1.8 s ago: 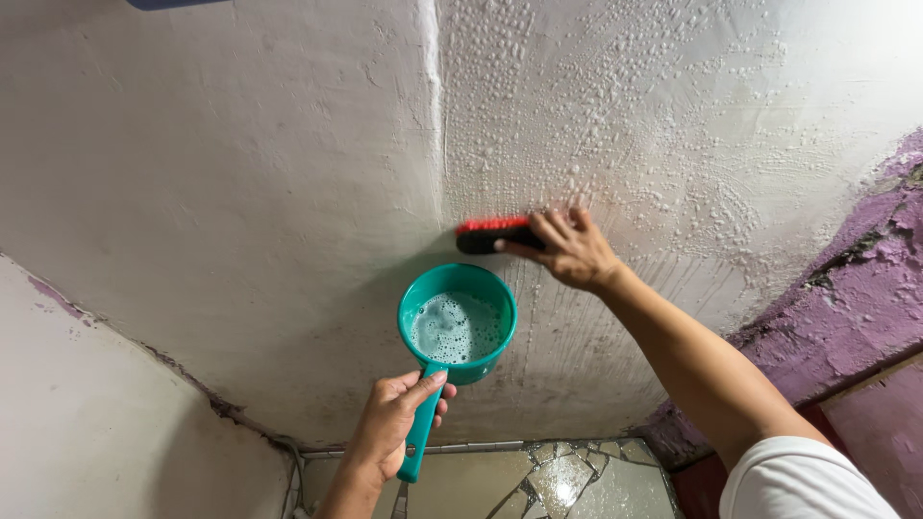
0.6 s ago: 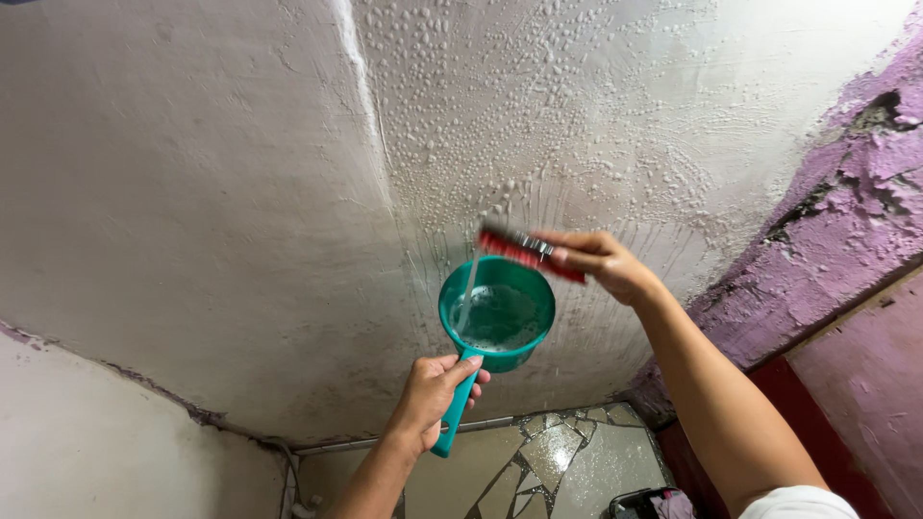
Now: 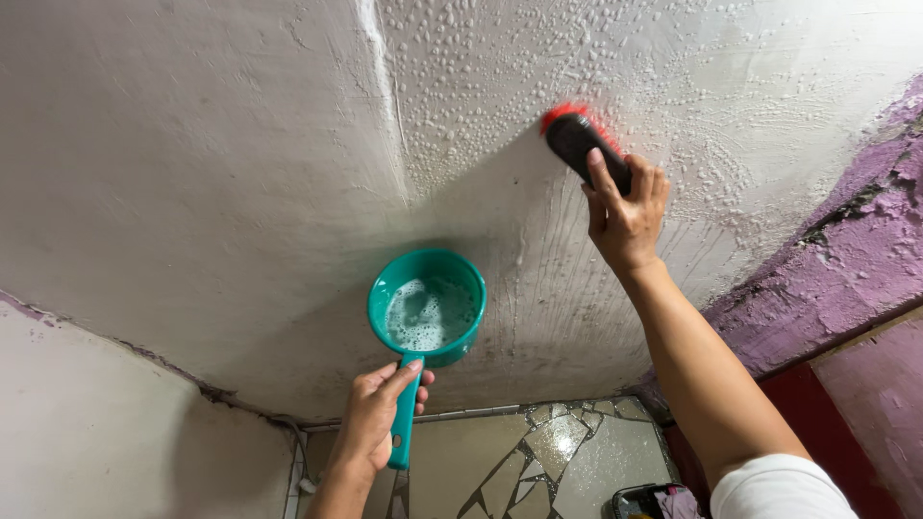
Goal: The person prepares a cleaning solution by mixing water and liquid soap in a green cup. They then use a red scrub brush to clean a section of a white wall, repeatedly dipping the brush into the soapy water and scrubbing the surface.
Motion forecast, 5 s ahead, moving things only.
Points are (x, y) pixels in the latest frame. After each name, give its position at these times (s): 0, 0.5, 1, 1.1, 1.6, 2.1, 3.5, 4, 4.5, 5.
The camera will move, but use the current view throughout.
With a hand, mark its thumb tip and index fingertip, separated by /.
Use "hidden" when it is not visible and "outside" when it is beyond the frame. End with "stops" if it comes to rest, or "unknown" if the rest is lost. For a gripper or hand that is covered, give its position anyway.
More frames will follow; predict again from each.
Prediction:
green plastic dipper cup: (427, 306) (409, 310) (389, 313) (387, 314) (387, 312) (405, 301) (466, 302) (503, 303) (511, 294) (489, 298)
red and black scrub brush: (587, 150) (587, 160) (508, 167) (479, 231) (482, 259) (620, 200) (717, 253) (741, 241) (701, 211) (636, 200)
left hand: (418, 364)/(429, 372) (401, 372)/(413, 381) (385, 377)/(399, 384) (383, 378)/(397, 385) (386, 372)/(398, 378) (398, 362)/(410, 369) (449, 364)/(455, 369) (479, 359)/(486, 372) (489, 350)/(496, 362) (472, 356)/(479, 369)
right hand: (582, 197)/(566, 178) (574, 205)/(576, 181) (525, 211)/(500, 196) (513, 244)/(474, 237) (511, 264)/(473, 260) (592, 223)/(628, 203) (688, 258)/(736, 261) (714, 257)/(765, 248) (688, 234)/(741, 216) (629, 223)/(658, 198)

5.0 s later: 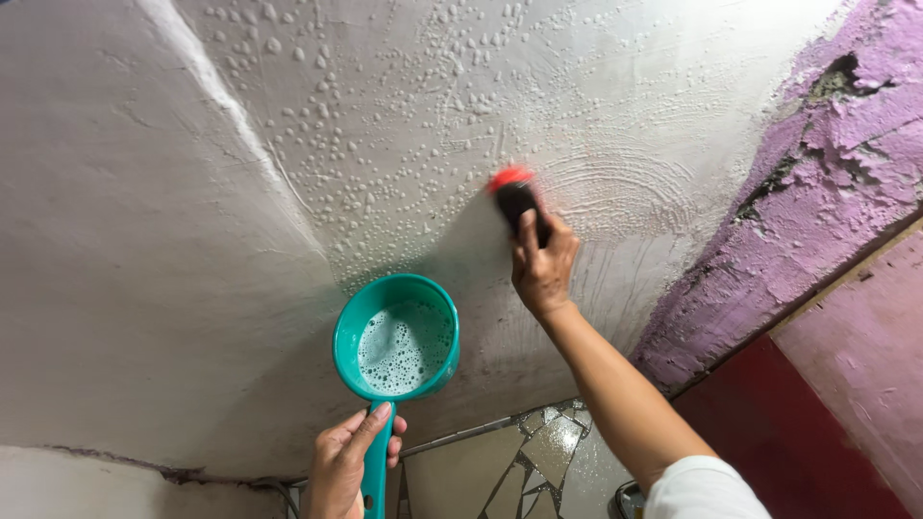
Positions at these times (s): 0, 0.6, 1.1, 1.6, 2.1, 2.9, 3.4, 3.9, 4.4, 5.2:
green plastic dipper cup: (395, 340) (338, 376) (299, 404) (290, 407) (295, 412) (243, 429) (240, 426) (243, 418) (250, 418) (281, 403)
red and black scrub brush: (522, 211) (410, 275) (336, 290) (281, 263) (313, 379) (248, 302) (225, 270) (245, 279) (280, 303) (292, 387)
left hand: (384, 408)/(399, 418) (335, 450)/(354, 463) (301, 472)/(322, 485) (298, 473)/(318, 485) (302, 470)/(318, 481) (247, 499)/(273, 510) (247, 496)/(272, 502) (250, 490)/(281, 490) (259, 493)/(285, 494) (294, 466)/(311, 471)
right hand: (524, 233)/(538, 207) (441, 276)/(390, 283) (365, 291)/(311, 300) (333, 267)/(269, 275) (358, 382)/(315, 383) (287, 280)/(221, 310) (262, 254)/(197, 273) (281, 262)/(217, 283) (311, 293)/(255, 315) (332, 389)/(294, 380)

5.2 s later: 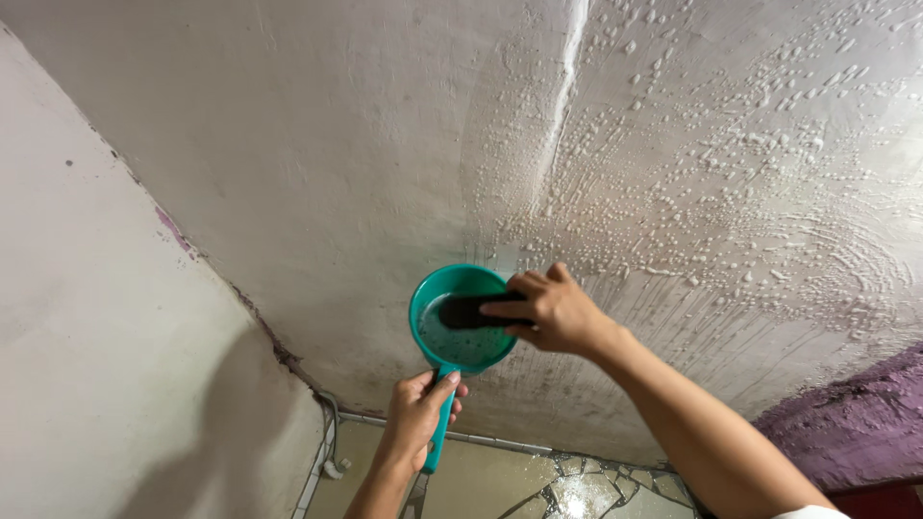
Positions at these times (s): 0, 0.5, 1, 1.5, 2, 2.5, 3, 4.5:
green plastic dipper cup: (464, 320) (499, 325) (498, 338) (495, 330) (476, 330) (439, 288) (417, 296) (443, 306)
red and black scrub brush: (483, 311) (508, 331) (508, 347) (509, 334) (477, 337) (446, 256) (452, 165) (510, 48)
left hand: (456, 374)/(463, 386) (482, 379)/(488, 390) (474, 356)/(483, 384) (482, 363)/(484, 390) (473, 391)/(465, 394) (411, 355)/(402, 363) (394, 364)/(390, 366) (424, 370)/(417, 370)
right hand: (512, 330)/(490, 307) (554, 289)/(519, 301) (540, 317)/(520, 320) (536, 307)/(520, 313) (479, 346)/(467, 313) (475, 272)/(435, 261) (486, 163)/(442, 156) (536, 89)/(496, 62)

